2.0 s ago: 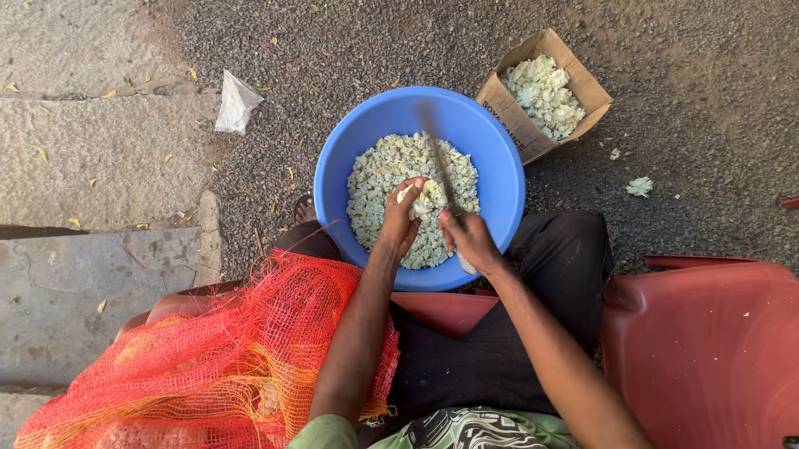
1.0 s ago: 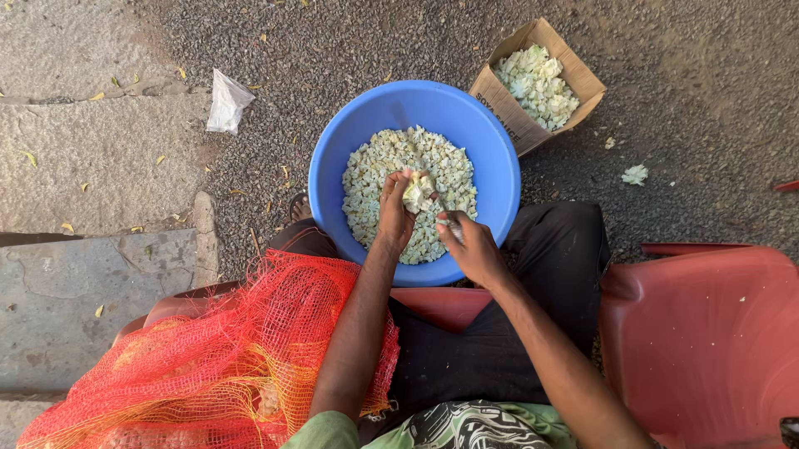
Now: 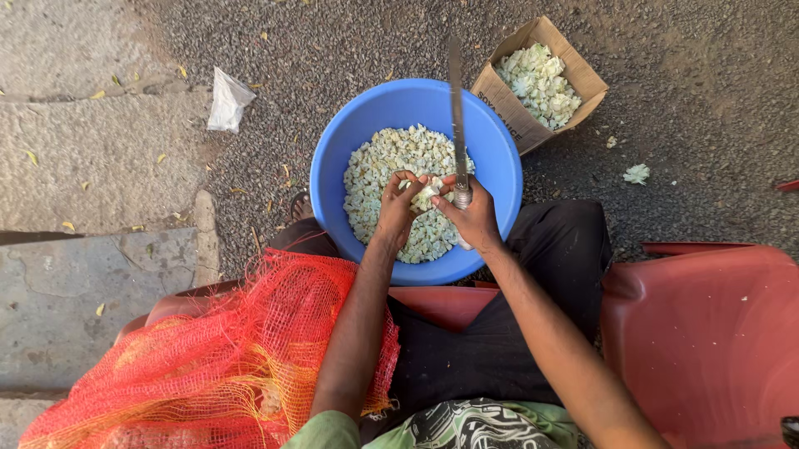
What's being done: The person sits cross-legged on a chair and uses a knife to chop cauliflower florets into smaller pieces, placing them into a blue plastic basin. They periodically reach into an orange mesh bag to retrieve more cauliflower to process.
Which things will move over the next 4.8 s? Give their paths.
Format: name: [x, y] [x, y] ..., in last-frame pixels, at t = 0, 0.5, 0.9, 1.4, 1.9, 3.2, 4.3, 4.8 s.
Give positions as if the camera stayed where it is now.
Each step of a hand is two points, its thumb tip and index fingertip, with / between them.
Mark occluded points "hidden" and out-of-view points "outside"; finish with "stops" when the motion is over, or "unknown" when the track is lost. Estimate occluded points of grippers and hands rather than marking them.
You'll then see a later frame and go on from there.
long knife with wrapped handle: [459, 147] [419, 193] [416, 187] [454, 158] [466, 155] [400, 181] [533, 150] [414, 189]
cauliflower chunk: [426, 193] [410, 194] [413, 192] [424, 190] [424, 193] [411, 200] [410, 185] [415, 190]
left hand: [420, 180]/[415, 179] [416, 178]/[413, 175] [410, 179]/[406, 162] [415, 183]/[420, 163] [409, 185]/[412, 164] [394, 168]/[414, 167] [416, 186]/[409, 161] [403, 169]/[430, 176]
right hand: [434, 198]/[443, 183] [424, 233]/[428, 238] [417, 226]/[417, 234] [429, 202]/[436, 191] [458, 174]/[443, 183] [423, 229]/[427, 232] [519, 177]/[511, 181] [431, 224]/[440, 222]

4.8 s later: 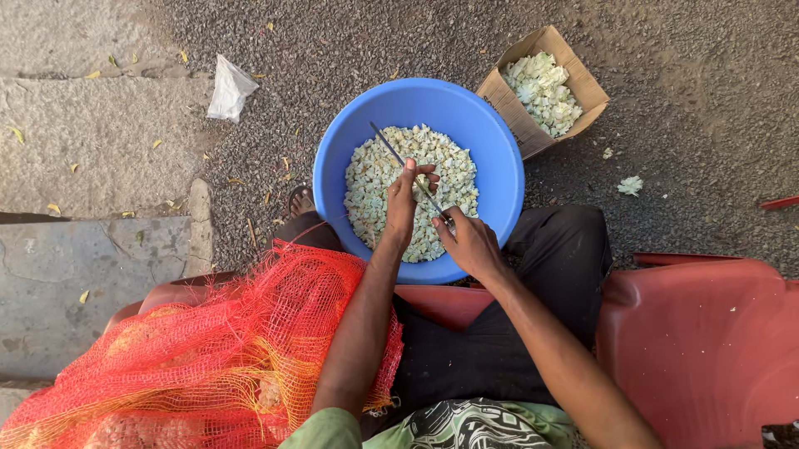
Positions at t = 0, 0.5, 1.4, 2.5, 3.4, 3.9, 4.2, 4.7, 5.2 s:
long knife with wrapped handle: [418, 183] [430, 186] [434, 203] hidden [457, 200] [455, 154] [446, 160] [384, 125] [314, 141]
left hand: [409, 163]/[434, 171] [409, 167]/[418, 154] [417, 167]/[436, 170] [378, 178]/[391, 174] [390, 177]/[399, 174] [416, 188]/[413, 181] [382, 177]/[371, 171] [385, 167]/[399, 175] [348, 180]/[351, 179]
right hand: [434, 219]/[442, 218] [428, 212]/[423, 226] [428, 217]/[435, 214] [404, 223]/[403, 206] [440, 224]/[453, 220] [427, 186]/[429, 176] [429, 175]/[428, 188] [389, 207]/[390, 202] [395, 184]/[398, 171]

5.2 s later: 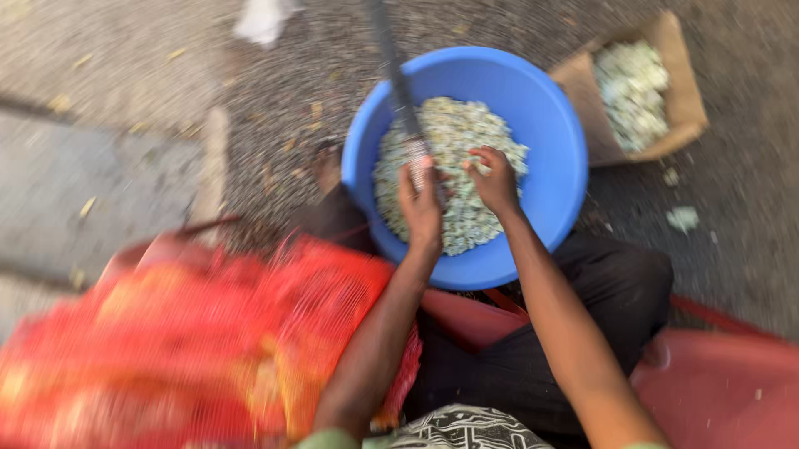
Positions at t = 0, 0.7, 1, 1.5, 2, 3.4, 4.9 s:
long knife with wrapped handle: [402, 100] outside outside outside [163, 174] [378, 215] [636, 128]
orange mesh bag of cauliflower: [212, 355] [270, 319] [287, 292] [265, 330] [246, 334] [242, 318] [242, 318]
cauliflower head: hidden [276, 403] [276, 403] [312, 350] [349, 294] [401, 307] [568, 192]
left hand: [428, 160]/[428, 156] outside outside/[16, 365] [94, 350]/[117, 317] [233, 246]/[245, 238] [354, 324]/[366, 284] [543, 214]/[531, 193]
right hand: [464, 167]/[472, 152] [276, 381]/[285, 356] [326, 321]/[330, 308] [328, 370]/[293, 351] [380, 285]/[397, 258] [402, 312]/[399, 258] [577, 203]/[574, 181]

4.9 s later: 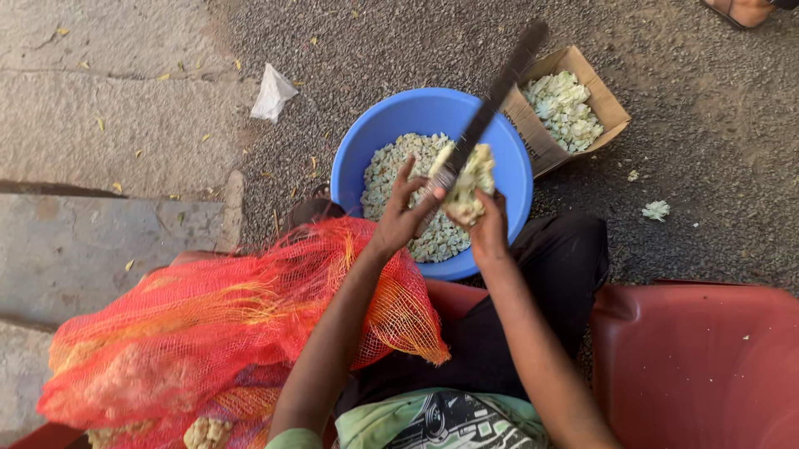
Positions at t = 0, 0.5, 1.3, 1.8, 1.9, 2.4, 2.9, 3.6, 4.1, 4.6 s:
long knife with wrapped handle: [481, 122] [506, 160] [506, 149] [480, 171] [477, 187] [485, 167] [462, 195] [498, 145] [504, 158] [496, 161]
cauliflower head: [464, 181] [437, 172] [460, 183] [414, 180] [404, 169] [408, 172] [411, 177] [423, 187] [436, 189] [415, 171]
left hand: [440, 195]/[436, 186] [447, 216]/[440, 195] [360, 257]/[357, 216] [406, 170]/[413, 165] [389, 163]/[395, 161] [383, 162]/[397, 159] [387, 163]/[402, 162] [399, 171]/[416, 174] [401, 169]/[418, 171] [406, 176]/[391, 168]
right hand: [481, 191]/[482, 179] [429, 196]/[466, 162] [464, 207]/[487, 164] [458, 206]/[468, 193] [462, 203]/[464, 196] [459, 216]/[461, 210] [448, 211]/[461, 193] [449, 198]/[461, 191] [483, 192]/[474, 187] [477, 186]/[470, 188]

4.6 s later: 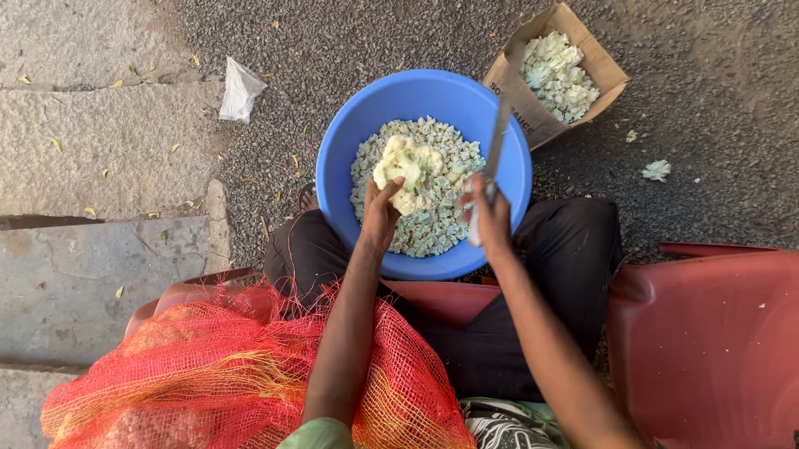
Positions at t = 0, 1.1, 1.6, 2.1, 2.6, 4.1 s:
long knife with wrapped handle: [494, 152] [460, 156] [491, 154] [456, 152] [527, 122] [462, 173]
cauliflower head: [407, 172] [427, 196] [400, 193] [407, 183] [416, 170] [418, 181]
cauliflower floret cluster: hidden hidden [462, 175] [471, 159] stops
left hand: [399, 181]/[381, 170] [409, 197]/[414, 182] [391, 183]/[391, 180] [419, 183]/[405, 166] [413, 183]/[395, 160] [405, 187]/[401, 174]
right hand: [478, 183]/[469, 184] [443, 189]/[450, 194] [472, 181]/[469, 181] [431, 187]/[432, 180] [492, 191]/[488, 176] [439, 218]/[435, 219]

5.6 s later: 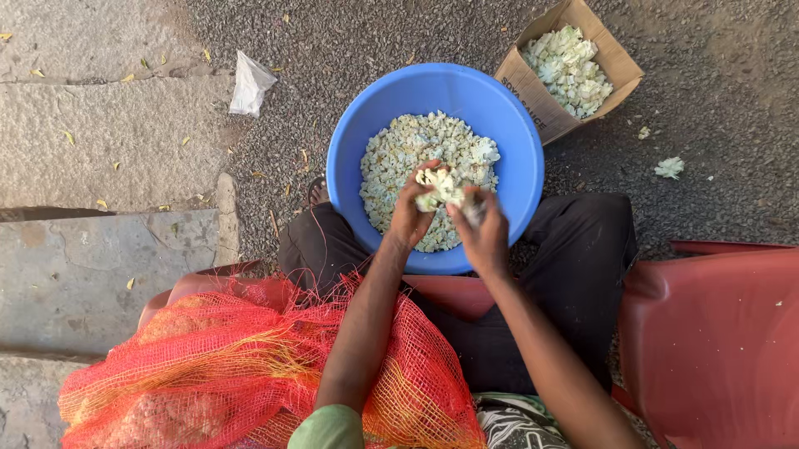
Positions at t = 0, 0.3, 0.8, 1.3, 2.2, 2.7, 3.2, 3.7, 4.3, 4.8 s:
long knife with wrapped handle: [469, 200] [501, 142] [506, 162] [496, 119] [423, 185] [467, 146] [508, 120] [442, 143] [420, 173] [450, 149]
cauliflower head: [439, 188] [449, 186] [476, 181] [422, 197] [412, 200] [420, 197] [403, 194] [414, 197] stops
left hand: [429, 192]/[439, 164] [431, 195]/[441, 166] [563, 16]/outside [428, 195]/[430, 184] [425, 195]/[429, 177] [432, 199]/[432, 172] [424, 194]/[418, 180] [435, 195]/[433, 182] [426, 184]/[424, 181] [423, 181]/[426, 178]
right hand: [449, 207]/[462, 189] [469, 189]/[474, 178] [475, 186]/[473, 184] [475, 184]/[472, 171] [429, 231]/[429, 240] [438, 201]/[444, 189] [474, 178]/[471, 172] [447, 189]/[454, 175] [435, 222]/[450, 211] [426, 202]/[434, 194]

